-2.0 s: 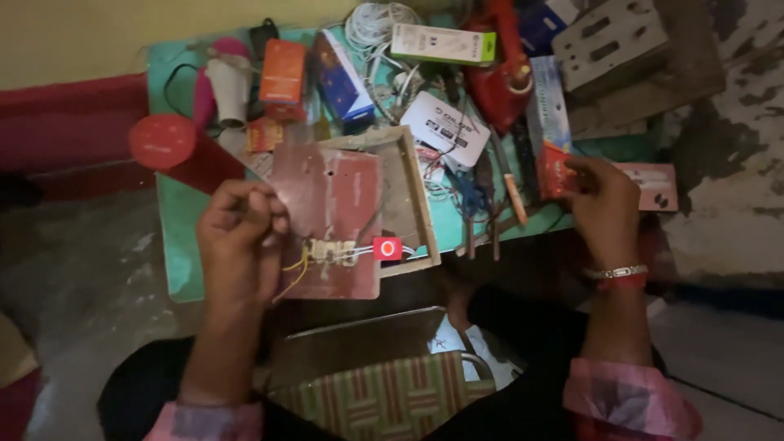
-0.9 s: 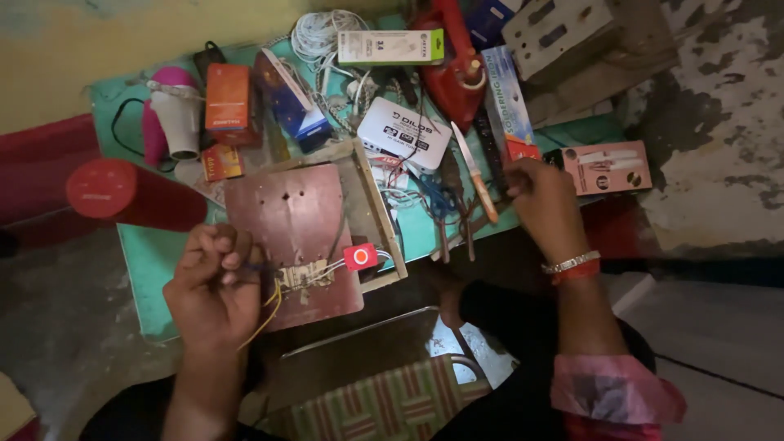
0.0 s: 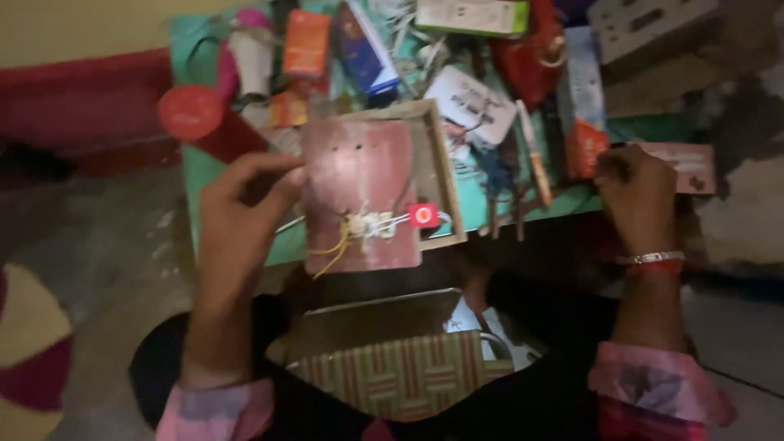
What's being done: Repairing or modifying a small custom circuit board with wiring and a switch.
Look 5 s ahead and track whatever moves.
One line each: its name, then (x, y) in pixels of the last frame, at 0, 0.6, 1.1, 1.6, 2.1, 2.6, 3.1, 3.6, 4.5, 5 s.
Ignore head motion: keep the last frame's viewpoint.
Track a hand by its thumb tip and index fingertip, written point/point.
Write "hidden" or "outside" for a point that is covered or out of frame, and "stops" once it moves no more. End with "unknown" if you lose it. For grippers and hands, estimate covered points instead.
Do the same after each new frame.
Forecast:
reddish-brown board with switch and wires: (361, 194) (361, 194) (356, 197) (246, 130) (224, 130) (230, 127) (217, 125) (239, 124) (189, 112) (174, 110)
shallow wooden box: (414, 175) (414, 175) (414, 175) (399, 194) (660, 71) (556, 107) (405, 189) (413, 187) (406, 185) (406, 185)
left hand: (300, 179)/(298, 166) (287, 188)/(294, 180) (315, 217)/(328, 205) (234, 179)/(235, 168) (227, 184)/(219, 176) (230, 190)/(225, 153) (215, 182)/(206, 167) (216, 170)/(220, 164) (196, 168)/(194, 161) (187, 169)/(182, 152)
right hand: (596, 175)/(601, 157) (507, 217)/(502, 229) (461, 200)/(461, 200) (450, 214)/(450, 216) (653, 157)/(630, 148) (603, 161)/(587, 166) (456, 213)/(452, 219) (463, 204)/(471, 206) (285, 114)/(288, 96) (318, 132)/(326, 120)

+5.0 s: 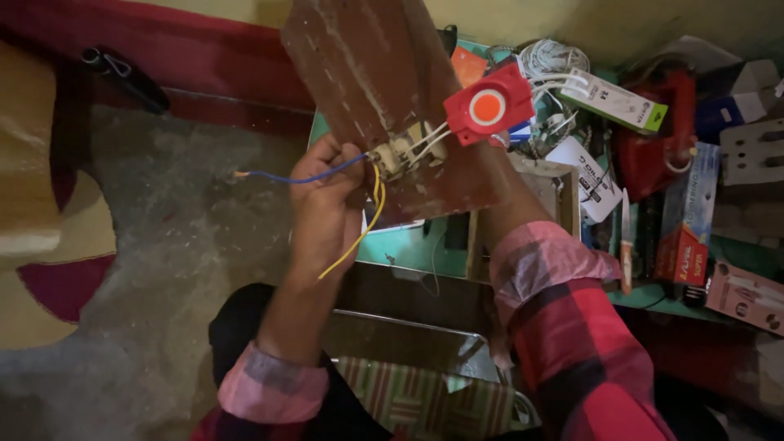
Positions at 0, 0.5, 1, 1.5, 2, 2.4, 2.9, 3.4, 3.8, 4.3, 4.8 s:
reddish-brown board with switch and wires: (392, 104) (392, 101) (394, 99) (415, 132) (525, 213) (515, 225) (512, 227) stops
yellow tester screwdriver: hidden hidden hidden hidden (727, 181) (694, 191) (693, 211) (636, 224) (582, 227) (576, 228) (574, 229)
left hand: (361, 155)/(361, 138) (362, 159)/(361, 133) (359, 152)/(365, 134) (372, 169)/(380, 171) (465, 221)/(466, 227) (471, 230)/(475, 232) (478, 244)/(448, 227) (495, 255)/(478, 234) (502, 250)/(501, 239) stops
right hand: (440, 147)/(451, 137) (470, 157)/(483, 151) (473, 87)/(492, 86) (534, 98)/(556, 103) outside/(756, 207) (758, 222)/(722, 214) (775, 229)/(740, 220) (628, 217)/(651, 200) (566, 228)/(579, 209) (559, 229)/(574, 209) (557, 233)/(574, 209)

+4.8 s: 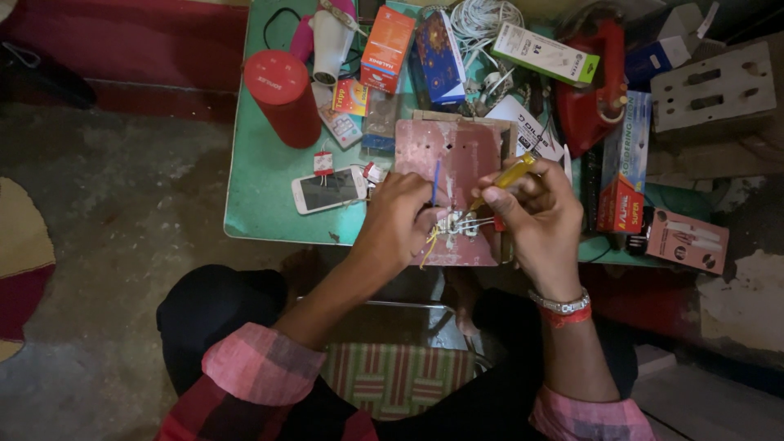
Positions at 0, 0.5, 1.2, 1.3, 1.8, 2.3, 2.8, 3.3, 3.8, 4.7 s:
yellow tester screwdriver: (501, 183) (500, 183) (474, 211) (475, 213) (478, 214) (479, 221) (488, 212) (487, 221) (489, 221) (482, 223)
left hand: (442, 212)/(441, 201) (436, 214)/(454, 209) (437, 217)/(439, 208) (437, 217)/(436, 212) (437, 218)/(445, 203) (446, 196)/(446, 146) (450, 185)/(463, 156) (438, 208)/(448, 191) (431, 229)/(449, 215) (427, 225)/(446, 212)
right hand: (492, 190)/(507, 165) (490, 193)/(505, 168) (465, 222)/(477, 201) (466, 223)/(476, 202) (482, 225)/(501, 185) (496, 223)/(506, 203) (481, 221)/(519, 195) (507, 223)/(524, 209) stops

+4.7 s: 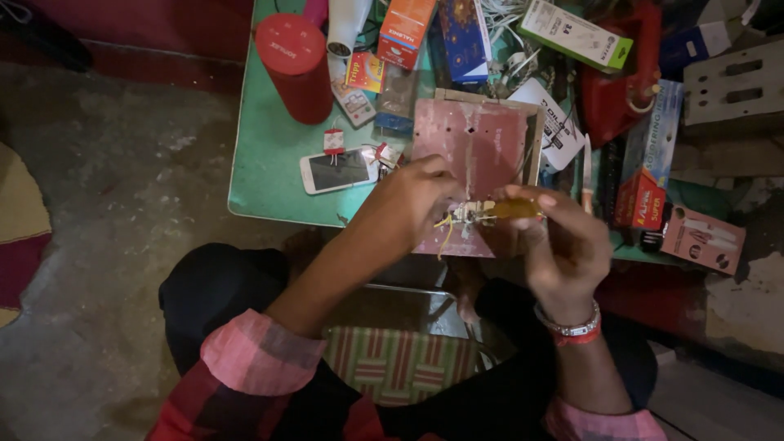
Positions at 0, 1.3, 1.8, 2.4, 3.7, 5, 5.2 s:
yellow tester screwdriver: (502, 211) (519, 194) (517, 193) (498, 212) (506, 208) stops
left hand: (440, 210)/(462, 197) (448, 225)/(476, 202) (446, 222)/(476, 201) (445, 226)/(475, 199) (468, 222)/(470, 209) (443, 224)/(466, 201) (443, 223)/(464, 201)
right hand: (527, 218)/(549, 198) (535, 198)/(564, 176) (532, 197)/(561, 174) (505, 218)/(528, 202) (521, 211)/(541, 197) (496, 221)/(545, 207) (519, 217)/(546, 203)

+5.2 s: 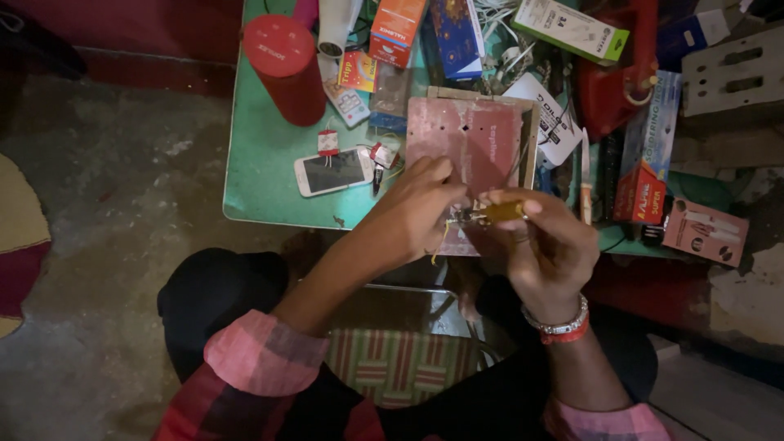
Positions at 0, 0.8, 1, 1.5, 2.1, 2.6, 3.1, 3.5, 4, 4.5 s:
yellow tester screwdriver: (497, 212) (498, 208) (499, 206) (498, 208) (500, 204) (568, 184) (508, 210) (510, 208) (529, 194) (533, 189)
left hand: (437, 224)/(457, 201) (439, 227)/(466, 203) (438, 228)/(466, 202) (436, 227)/(462, 201) (438, 226)/(465, 201) (441, 211)/(460, 188) (451, 206)/(456, 195) (453, 216)/(457, 204) (437, 207)/(474, 184) (479, 182)/(475, 167)
right hand: (511, 217)/(537, 202) (487, 217)/(528, 204) (505, 212)/(540, 200) (504, 212)/(539, 196) (506, 211)/(536, 197) (550, 187)/(584, 148) (487, 223)/(497, 193) (483, 219)/(494, 194) (497, 195)/(505, 179) (501, 194)/(499, 183)

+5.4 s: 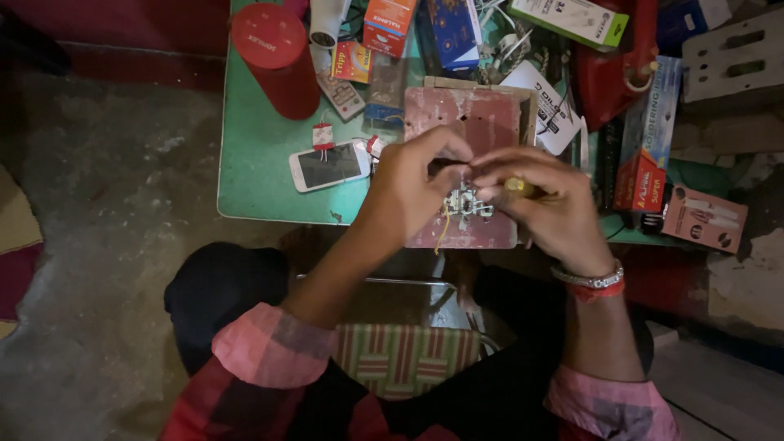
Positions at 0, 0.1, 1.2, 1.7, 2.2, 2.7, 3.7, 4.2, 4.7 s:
yellow tester screwdriver: (519, 187) (524, 187) (513, 209) (513, 211) (511, 212) (502, 207) (506, 203) (521, 188) (524, 182)
left hand: (463, 172)/(467, 154) (468, 178)/(470, 156) (458, 210)/(466, 190) (465, 207)/(469, 191) (463, 205)/(467, 193) (462, 206)/(465, 193) (460, 207)/(465, 194) (463, 206)/(487, 184) (468, 204)/(487, 178)
right hand: (483, 196)/(477, 179) (490, 196)/(483, 179) (512, 212)/(491, 192) (517, 208)/(484, 193) (514, 212)/(485, 192) (495, 213)/(482, 191) (495, 210)/(480, 189) (500, 194)/(500, 173) (506, 190)/(504, 171)

